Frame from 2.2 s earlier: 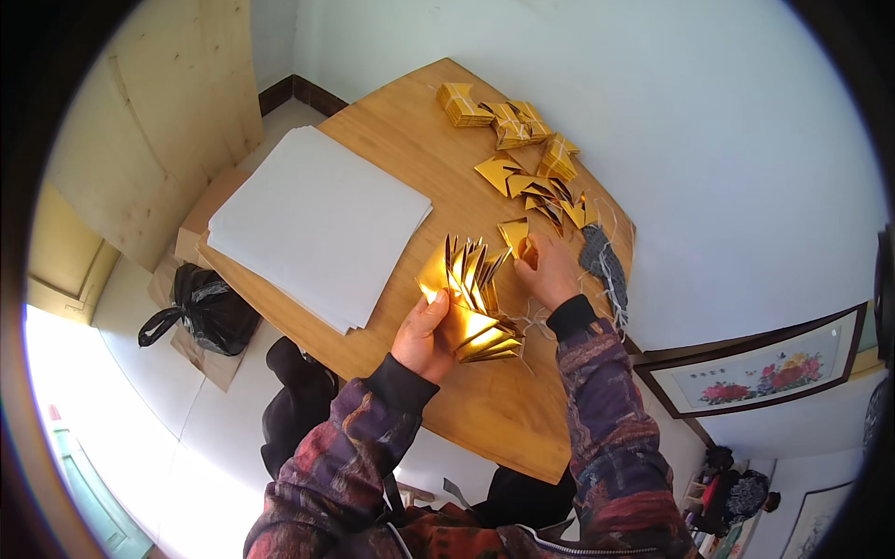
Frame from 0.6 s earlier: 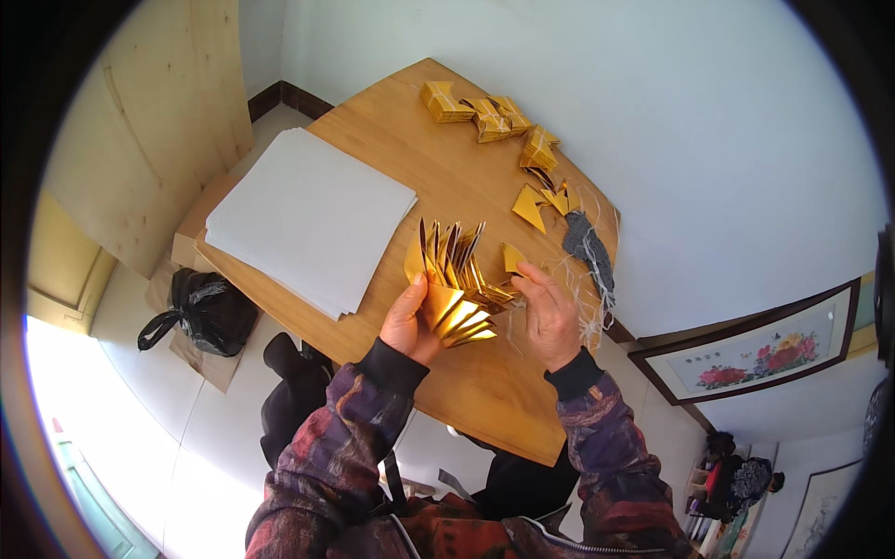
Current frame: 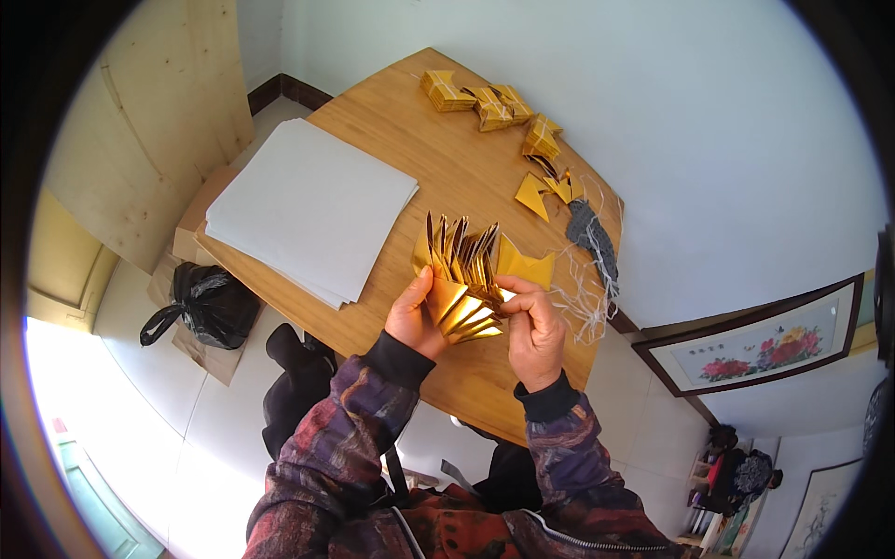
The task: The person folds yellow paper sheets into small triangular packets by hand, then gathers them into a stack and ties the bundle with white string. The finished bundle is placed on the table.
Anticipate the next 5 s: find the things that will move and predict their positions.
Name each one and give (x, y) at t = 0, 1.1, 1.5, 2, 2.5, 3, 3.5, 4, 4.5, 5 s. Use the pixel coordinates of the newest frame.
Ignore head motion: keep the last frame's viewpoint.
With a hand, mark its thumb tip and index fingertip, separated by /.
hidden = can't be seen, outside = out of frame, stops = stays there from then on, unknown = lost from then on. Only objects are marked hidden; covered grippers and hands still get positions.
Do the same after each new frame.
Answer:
stack of folded gold paper packets: (461, 279) (446, 289) (454, 286) (444, 282) (444, 283) (446, 278) (444, 282) (443, 276) (449, 288) (446, 290)
folded gold paper packet: (531, 196) (531, 196) (531, 196) (531, 196) (531, 196) (531, 196) (524, 191) (507, 238) hidden hidden
left hand: (422, 268)/(463, 261) (408, 266)/(446, 260) (418, 267)/(447, 260) (406, 264)/(442, 255) (405, 268)/(438, 258) (406, 268)/(440, 252) (404, 269)/(430, 255) (397, 265)/(439, 249) (404, 266)/(447, 260) (401, 272)/(439, 266)
right hand: (517, 307)/(507, 308) outside (404, 515)/(416, 497) (540, 270)/(549, 250) (528, 261)/(536, 253) (478, 281)/(484, 274) (517, 213)/(526, 189) (520, 275)/(521, 259) (511, 299)/(503, 274) (559, 207)/(558, 202)

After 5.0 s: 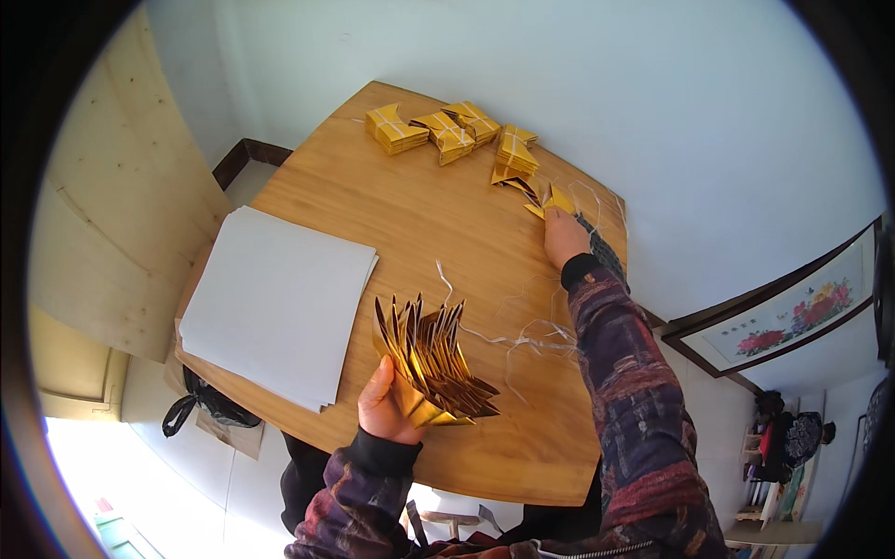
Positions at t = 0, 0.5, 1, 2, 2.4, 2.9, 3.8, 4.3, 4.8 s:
stack of folded gold paper packets: (431, 366) (432, 365) (412, 359) (428, 364) (428, 358) (449, 362) (494, 373) (495, 411) (486, 408)
folded gold paper packet: (552, 204) (553, 298) (461, 391) hidden hidden hidden hidden hidden hidden
folded gold paper packet: (516, 183) (516, 183) (516, 183) (499, 209) (495, 255) hidden hidden hidden hidden
left hand: (378, 357)/(419, 339) (379, 357)/(423, 337) (362, 357)/(409, 332) (375, 357)/(419, 336) (373, 351)/(412, 329) (405, 360)/(441, 334) (482, 431)/(440, 326) (516, 451)/(479, 357) (502, 437)/(481, 371)
right hand: (551, 226)/(549, 220) (581, 317)/(571, 306) (469, 401)/(453, 372) (521, 223)/(519, 221) (525, 264)/(520, 254) (492, 381)/(472, 369) (518, 404)/(522, 359) (510, 430)/(507, 383) (503, 424)/(503, 396)

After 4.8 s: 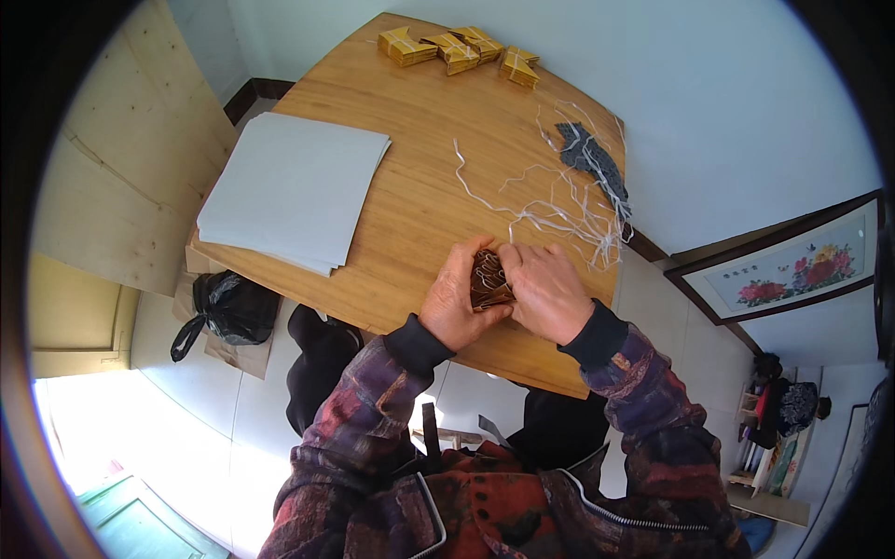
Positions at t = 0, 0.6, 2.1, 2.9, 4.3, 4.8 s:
stack of folded gold paper packets: (489, 279) (503, 282) (496, 284) (484, 285) (496, 346) (503, 309)
left hand: (506, 312)/(485, 239) (477, 306)/(471, 257) (491, 325)/(472, 251) (475, 314)/(452, 260) (495, 382)/(490, 322) (499, 358)/(473, 258)
right hand: (506, 300)/(506, 266) (559, 298)/(565, 236) (495, 322)/(537, 243) (484, 316)/(508, 270) (507, 380)/(510, 343) (499, 343)/(521, 295)

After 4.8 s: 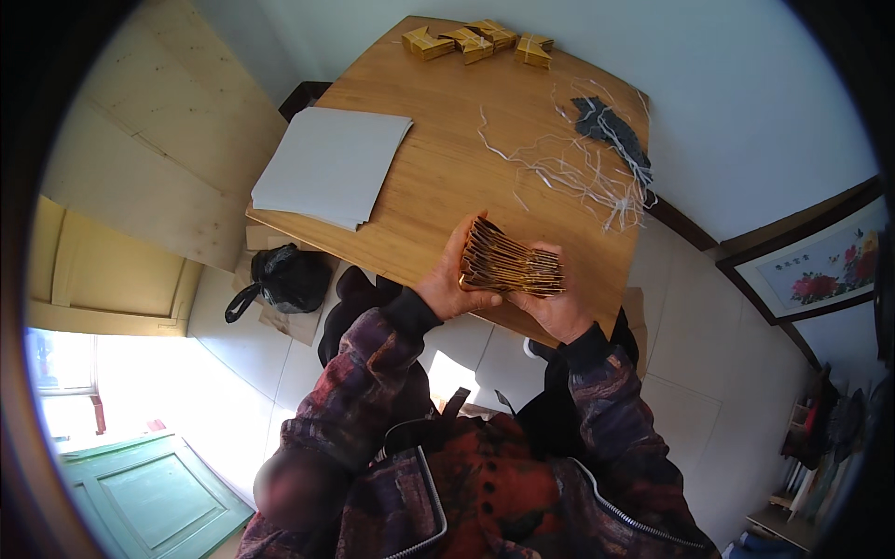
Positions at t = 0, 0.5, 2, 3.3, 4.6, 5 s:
stack of folded gold paper packets: (509, 261) (502, 259) (499, 258) (432, 257) (428, 300) (461, 243)
left hand: (502, 308)/(482, 216) (485, 304)/(472, 218) (489, 276)/(467, 235) (415, 274)/(419, 242) (405, 315)/(425, 262) (436, 255)/(456, 216)
right hand: (505, 295)/(527, 249) (499, 304)/(525, 231) (494, 284)/(514, 239) (514, 239)/(521, 224) (502, 237)/(504, 219) (592, 193)/(595, 195)

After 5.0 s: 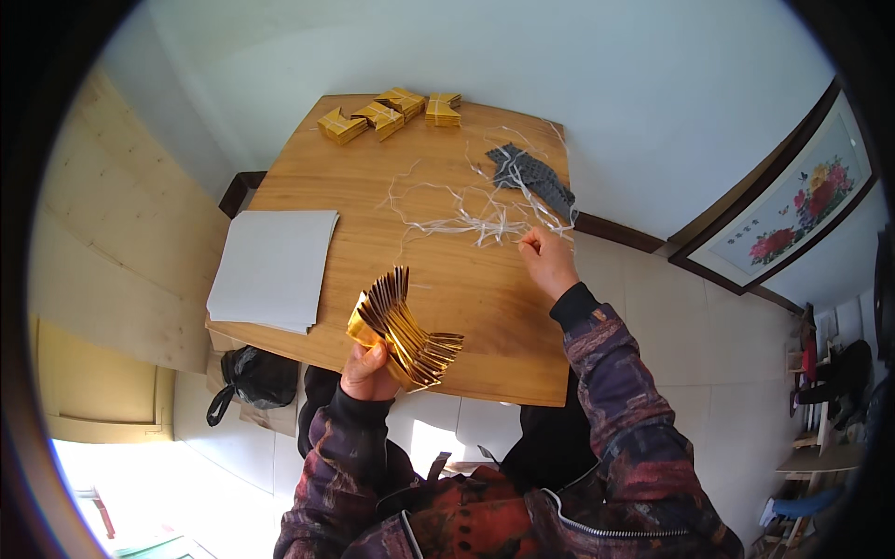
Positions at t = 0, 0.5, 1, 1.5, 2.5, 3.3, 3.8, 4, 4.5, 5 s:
stack of folded gold paper packets: (401, 331) (495, 204) (482, 207) (486, 195) (484, 461) (473, 407) (529, 466) (525, 485) (480, 455) (470, 426)
white string: (520, 242) (519, 243) (549, 260) (667, 380) (546, 431) (495, 459) (495, 450) (494, 462) (480, 453) (469, 424)
left hand: (380, 349)/(393, 306) (480, 204)/(489, 193) (469, 206)/(476, 195) (476, 193)/(480, 188) (460, 482)/(481, 427) (465, 423)/(451, 401) (507, 494)/(500, 456) (506, 506)/(502, 458) (462, 464)/(473, 425) (454, 417)/(465, 404)
right hand: (521, 244)/(525, 244) (525, 234)/(529, 235) (599, 280)/(595, 285) (710, 413)/(707, 412) (577, 423)/(573, 437) (536, 507)/(544, 499) (485, 423)/(492, 427) (496, 431)/(492, 438) (511, 439)/(510, 449) (492, 435)/(500, 436)

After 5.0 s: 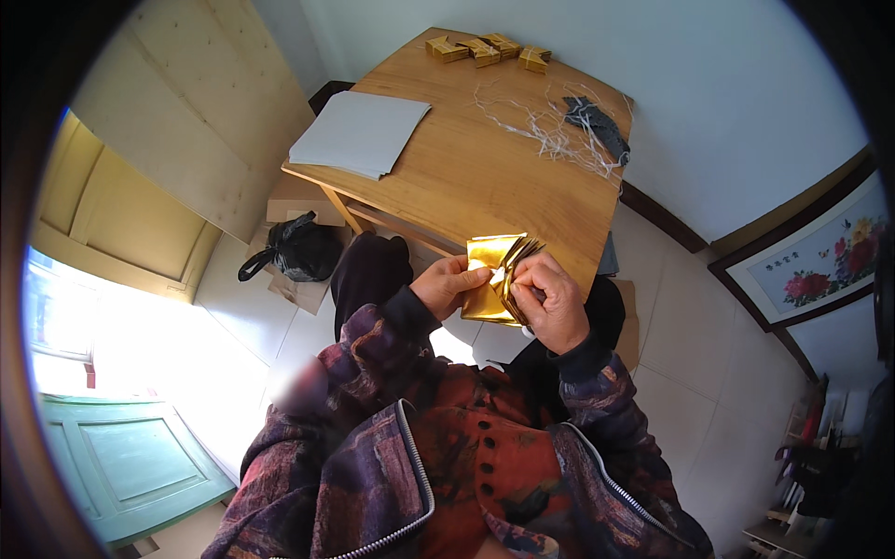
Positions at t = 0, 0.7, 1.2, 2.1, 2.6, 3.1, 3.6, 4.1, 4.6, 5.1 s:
stack of folded gold paper packets: (499, 278) (518, 221) (513, 241) (423, 375) (425, 349) stops
white string: (499, 275) (517, 215) (515, 222) (414, 291) (462, 299) (451, 337) (427, 355) (434, 365) (444, 378) (424, 337)
left hand: (487, 267)/(499, 266) (504, 207)/(490, 203) (500, 231)/(506, 223) (436, 339)/(444, 329) (424, 332)/(448, 299) (418, 340)/(421, 335) (424, 345)/(428, 337) (422, 334)/(427, 324) (423, 340)/(427, 336) (409, 347)/(407, 339)
right hand: (518, 285)/(524, 288) (528, 217)/(528, 225) (515, 222)/(517, 232) (424, 348)/(418, 338) (433, 333)/(439, 333) (434, 338)/(441, 336) (434, 345)/(438, 342) (440, 336)/(440, 336) (435, 348)/(438, 346) (437, 335)/(443, 333)

